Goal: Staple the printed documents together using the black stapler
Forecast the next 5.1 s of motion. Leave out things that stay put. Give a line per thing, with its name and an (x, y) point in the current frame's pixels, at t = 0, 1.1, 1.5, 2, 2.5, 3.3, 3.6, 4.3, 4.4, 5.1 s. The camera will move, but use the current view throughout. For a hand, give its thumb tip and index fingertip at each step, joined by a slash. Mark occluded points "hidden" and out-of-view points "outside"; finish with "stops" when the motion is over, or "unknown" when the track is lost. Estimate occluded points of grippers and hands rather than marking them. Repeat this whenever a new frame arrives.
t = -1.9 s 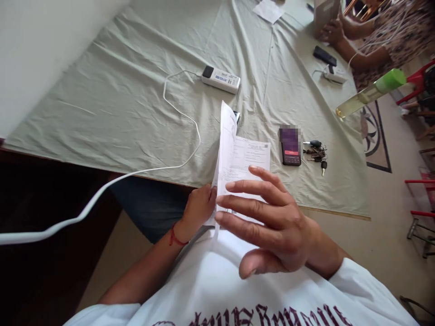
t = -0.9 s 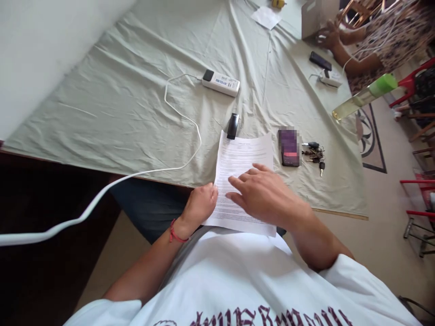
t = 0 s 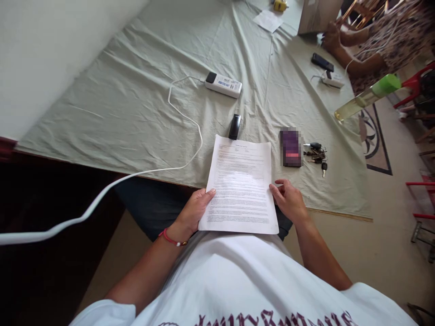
left hand: (221, 190)/(224, 191) (225, 180)/(225, 183) (216, 155)/(220, 155) (220, 148)/(224, 153) stops

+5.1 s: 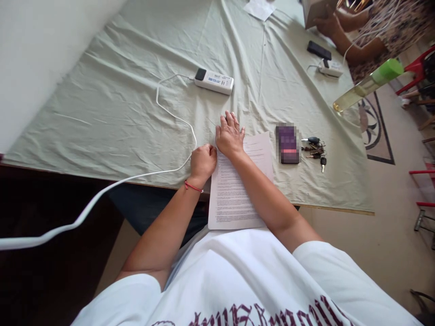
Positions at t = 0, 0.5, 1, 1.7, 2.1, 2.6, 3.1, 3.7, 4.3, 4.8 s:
stack of printed documents: (239, 183) (239, 183) (239, 183) (238, 183) (239, 183) (240, 183) (241, 184) (232, 192) (243, 201) (250, 197)
left hand: (214, 148)/(216, 153) (214, 148)/(217, 153) (214, 148)/(217, 155) (219, 171)/(220, 178) (218, 172)/(218, 180) (219, 173)/(218, 180) (219, 174)/(219, 179) (208, 190)/(204, 194) (223, 214)/(226, 214) (223, 210)/(224, 209)
right hand: (220, 128)/(218, 116) (220, 127)/(218, 115) (222, 129)/(217, 116) (223, 129)/(218, 117) (221, 126)/(226, 110) (244, 153)/(240, 155) (237, 166)/(238, 153) (270, 207)/(270, 207) (271, 213)/(272, 208) (277, 210)/(272, 205)

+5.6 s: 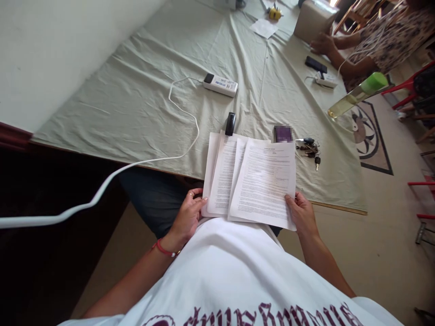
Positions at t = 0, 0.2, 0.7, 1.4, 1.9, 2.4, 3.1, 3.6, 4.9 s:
stack of printed documents: (251, 179) (248, 179) (245, 178) (244, 177) (240, 181) (242, 181) stops
left hand: (210, 197)/(202, 191) (212, 199)/(204, 190) (216, 195)/(211, 198) (217, 196)/(211, 198) (215, 198)/(215, 195) (207, 193)/(193, 188) (216, 202)/(207, 189) stops
right hand: (285, 194)/(284, 191) (280, 193)/(280, 190) (271, 193)/(271, 190) (272, 190)/(272, 190) (266, 193)/(266, 192) (269, 196)/(268, 192) (272, 195)/(272, 193) (271, 196)/(270, 191) (270, 196)/(270, 196)

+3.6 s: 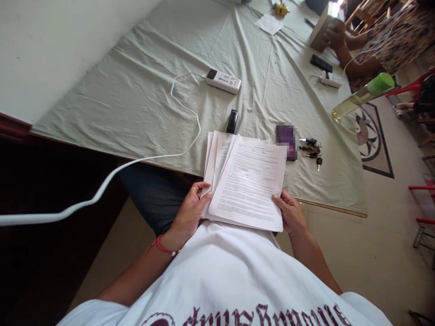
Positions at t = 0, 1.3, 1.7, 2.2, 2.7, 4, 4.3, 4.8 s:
left hand: (216, 192)/(208, 186) (212, 192)/(205, 186) (212, 191)/(206, 184) (213, 188)/(212, 191) (216, 191)/(207, 195) (212, 189)/(207, 194) stops
right hand: (271, 196)/(270, 190) (270, 195)/(270, 195) (271, 196)/(273, 196) (271, 195)/(273, 195) (270, 193)/(271, 194) (271, 187)/(273, 192) (278, 184)/(278, 190) (274, 188)/(271, 196)

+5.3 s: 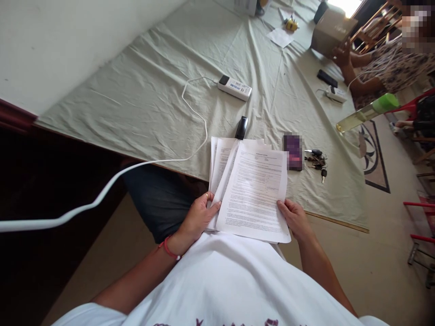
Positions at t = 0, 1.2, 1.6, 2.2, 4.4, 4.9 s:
stack of printed documents: (249, 189) (240, 184) (253, 197) (260, 201) (273, 166) (261, 174)
left hand: (225, 202)/(215, 204) (220, 196)/(217, 194) (229, 202)/(229, 200) (232, 202)/(228, 209) (253, 173)/(256, 164) (249, 180)/(251, 175)
right hand: (276, 201)/(272, 203) (271, 193)/(271, 201) (294, 185)/(272, 191) (308, 192)/(278, 183) (299, 167)/(299, 153) (282, 184)/(275, 174)

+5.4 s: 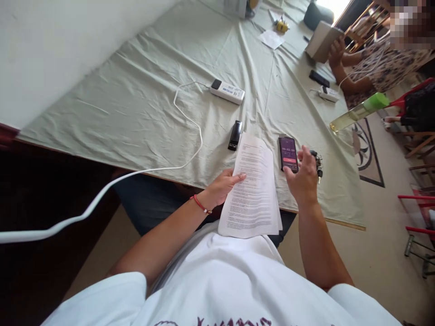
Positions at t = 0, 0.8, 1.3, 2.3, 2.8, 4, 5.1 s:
left hand: (250, 175)/(252, 174) (251, 170)/(255, 171) (225, 141)/(249, 148) (234, 144)/(239, 154) (237, 139)/(241, 153) (243, 140)/(240, 149) (240, 169)/(238, 174)
right hand: (283, 165)/(299, 145) (247, 134)/(252, 146) (245, 136)/(254, 148) (239, 140)/(234, 139) (243, 138)/(237, 140) (246, 141)/(239, 139) (247, 138)/(240, 139)

